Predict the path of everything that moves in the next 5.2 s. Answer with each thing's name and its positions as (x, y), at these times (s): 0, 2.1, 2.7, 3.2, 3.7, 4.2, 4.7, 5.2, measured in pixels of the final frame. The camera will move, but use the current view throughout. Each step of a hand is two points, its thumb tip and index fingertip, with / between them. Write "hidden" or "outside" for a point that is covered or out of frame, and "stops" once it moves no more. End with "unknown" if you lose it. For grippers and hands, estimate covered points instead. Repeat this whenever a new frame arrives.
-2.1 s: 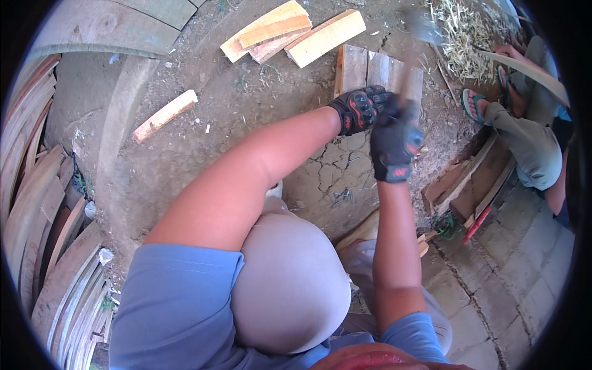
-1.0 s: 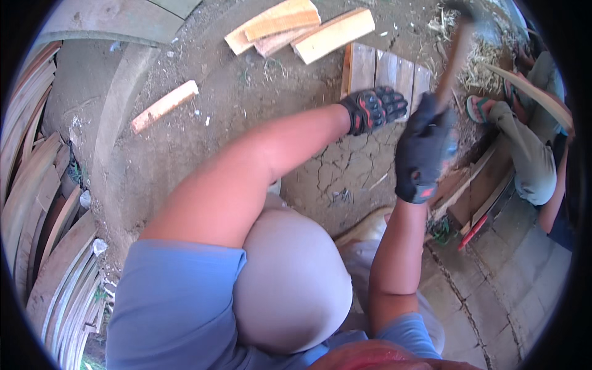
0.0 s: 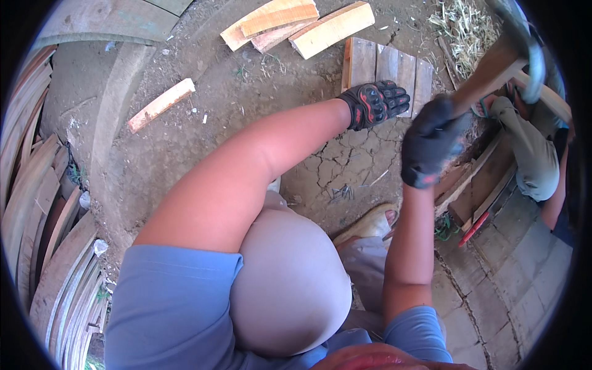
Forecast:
claw hammer with wooden handle: (493, 70) (553, 109) hidden hidden (414, 133) (426, 267) (434, 261) (434, 264)
left hand: (387, 112)/(405, 104) (390, 107)/(408, 100) (339, 194)/(356, 187) unknown
right hand: (433, 97)/(431, 96) (503, 93)/(497, 89) (514, 99)/(519, 102) (560, 144)/(557, 141) (410, 181)/(415, 187) (435, 297)/(438, 297) (438, 292)/(440, 288) (437, 290)/(437, 291)

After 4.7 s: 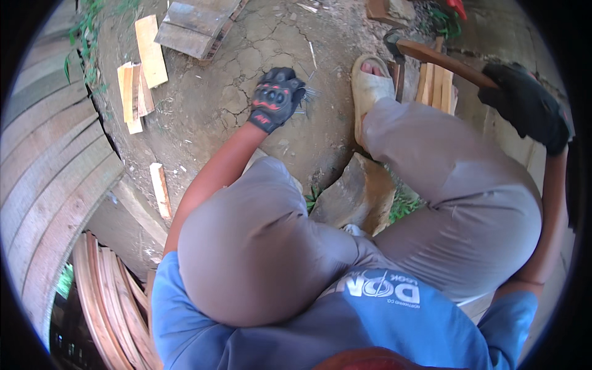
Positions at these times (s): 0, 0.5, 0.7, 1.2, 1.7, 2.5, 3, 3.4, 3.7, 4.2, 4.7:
claw hammer with wooden handle: (439, 60) (436, 63) (427, 66) (420, 56) (409, 50) (403, 39) (398, 41) (399, 40) (399, 40) outside outside
left hand: (301, 91)/(301, 82) (316, 96)/(320, 90) (317, 99)/(319, 94) (329, 94)/(330, 87) (166, 13)/(167, 11) (180, 16)/(184, 20) (192, 12)/(192, 12) (192, 16)/(198, 14) (191, 16)/(197, 15) (199, 13)/(200, 10) (197, 14)/(200, 11)
right hand: (486, 92)/(487, 85) (478, 92)/(485, 92) (476, 95)/(479, 91) (471, 93)/(476, 90) (468, 85)/(474, 87) (462, 71)/(466, 69) (462, 72)/(462, 68) (463, 71)/(472, 76) (463, 75)/(467, 74) (452, 30)/(457, 39) (442, 25)/(448, 30)

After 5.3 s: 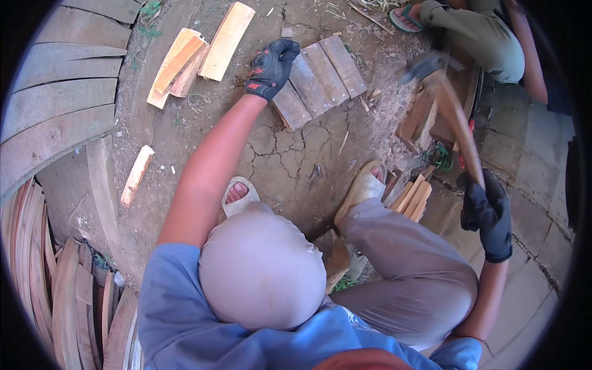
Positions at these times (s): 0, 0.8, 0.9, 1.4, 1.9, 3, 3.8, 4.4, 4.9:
claw hammer with wooden handle: (456, 117) (325, 73) (330, 68) (335, 70) (342, 76) (332, 71) (333, 71) (334, 65) (347, 67)
left hand: (295, 51)/(295, 47) (299, 55)/(299, 52) (297, 54)/(296, 52) (300, 52)/(301, 49) (294, 50)/(295, 47) (293, 56)/(295, 52) (296, 55)/(297, 51) (294, 55)/(296, 53) (294, 97)/(291, 77)
right hand: (469, 189)/(463, 180) (335, 116)/(349, 112) (334, 115)/(349, 109) (335, 119)/(348, 120) (340, 111)/(345, 120) (333, 124)/(344, 127) (330, 124)/(334, 122) (330, 125)/(338, 121) (337, 123)/(347, 122)

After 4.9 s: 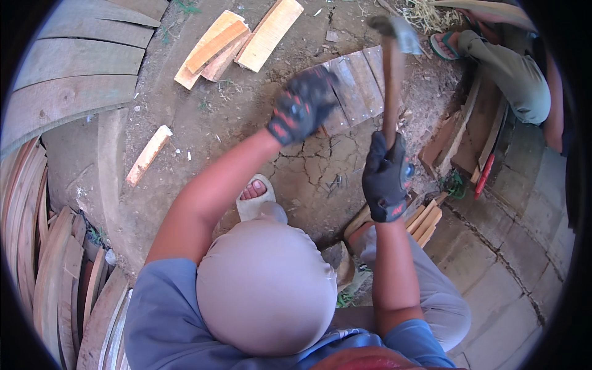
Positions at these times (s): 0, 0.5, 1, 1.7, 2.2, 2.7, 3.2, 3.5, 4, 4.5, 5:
claw hammer with wooden handle: (392, 83) (361, 91) (370, 91) (374, 90) (368, 89) (393, 75) (413, 72) (380, 76) (389, 64) (412, 72) (362, 84)
left hand: (331, 103)/(331, 82) (332, 145)/(353, 138) (334, 146)/(354, 137) (337, 147)/(357, 139) (331, 145)/(352, 135) (333, 143)/(351, 134) (332, 142)/(350, 135) (330, 144)/(347, 133) (333, 144)/(350, 133) (334, 142)/(350, 132) (337, 138)/(353, 127)
right hand: (375, 138)/(382, 138) (355, 142)/(360, 129) (362, 139)/(369, 140) (364, 137)/(369, 142) (362, 139)/(373, 132) (376, 126)/(382, 129) (377, 126)/(381, 124) (372, 125)/(375, 127) (366, 124)/(371, 127) (373, 121)/(372, 122) (358, 125)/(365, 132)

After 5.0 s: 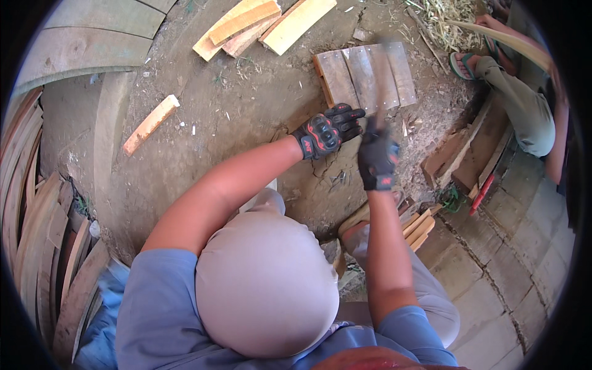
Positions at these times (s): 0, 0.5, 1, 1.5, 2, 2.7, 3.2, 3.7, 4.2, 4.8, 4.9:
claw hammer with wooden handle: (380, 85) (376, 79) (397, 65) (397, 54) (416, 53) (363, 79) (484, 184) (521, 183) (510, 207) (520, 197) hidden
small slatted wooden pallet: (365, 79) (365, 79) (365, 79) (365, 79) (365, 79) (365, 79) (368, 73) (320, 70) (362, 90) (352, 83) (352, 83)
left hand: (346, 134)/(363, 125) (343, 133)/(359, 127) (339, 130)/(354, 123) (340, 130)/(350, 129) (340, 126)/(348, 125) (337, 127)/(349, 122) (348, 83)/(329, 80) (320, 62)/(292, 54) (406, 120)/(404, 112) (334, 194)/(346, 189) (330, 183)/(342, 177)
right hand: (371, 124)/(376, 132) (366, 117)/(376, 120) (382, 108)/(389, 116) (375, 106)/(385, 108) (387, 100)/(391, 109) (362, 112)/(373, 122) (484, 233)/(461, 251) (513, 205)/(493, 213) (516, 216)/(496, 224) (516, 223)/(513, 200) (526, 224)/(529, 200)

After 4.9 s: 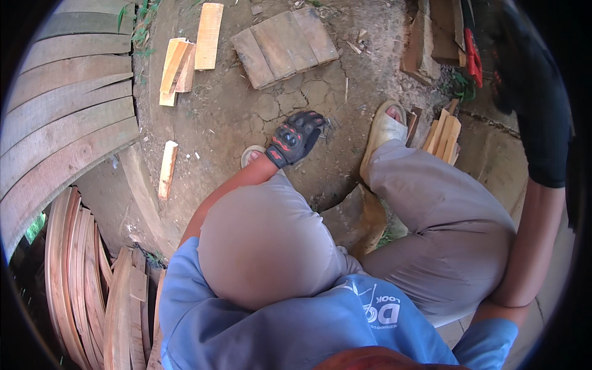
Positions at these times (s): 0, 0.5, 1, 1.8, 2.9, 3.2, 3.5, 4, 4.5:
claw hammer with wooden handle: hidden hidden hidden hidden (497, 8) outside outside outside (369, 6)
left hand: (318, 133)/(324, 123) (283, 101)/(290, 91) (332, 116)/(326, 100) (341, 126)/(333, 115) (300, 7)/(292, 7) (300, 9)/(292, 11) (297, 10)/(290, 11) (296, 9)/(289, 11) (306, 9)/(300, 9)
right hand: (511, 39)/(493, 12) (491, 17)/(491, 47) (504, 37)/(497, 62) (494, 29)/(498, 52) (500, 18)/(477, 17) (505, 14)/(483, 1) (506, 17)/(481, 6) (492, 20)/(457, 8) (393, 44)/(396, 44)

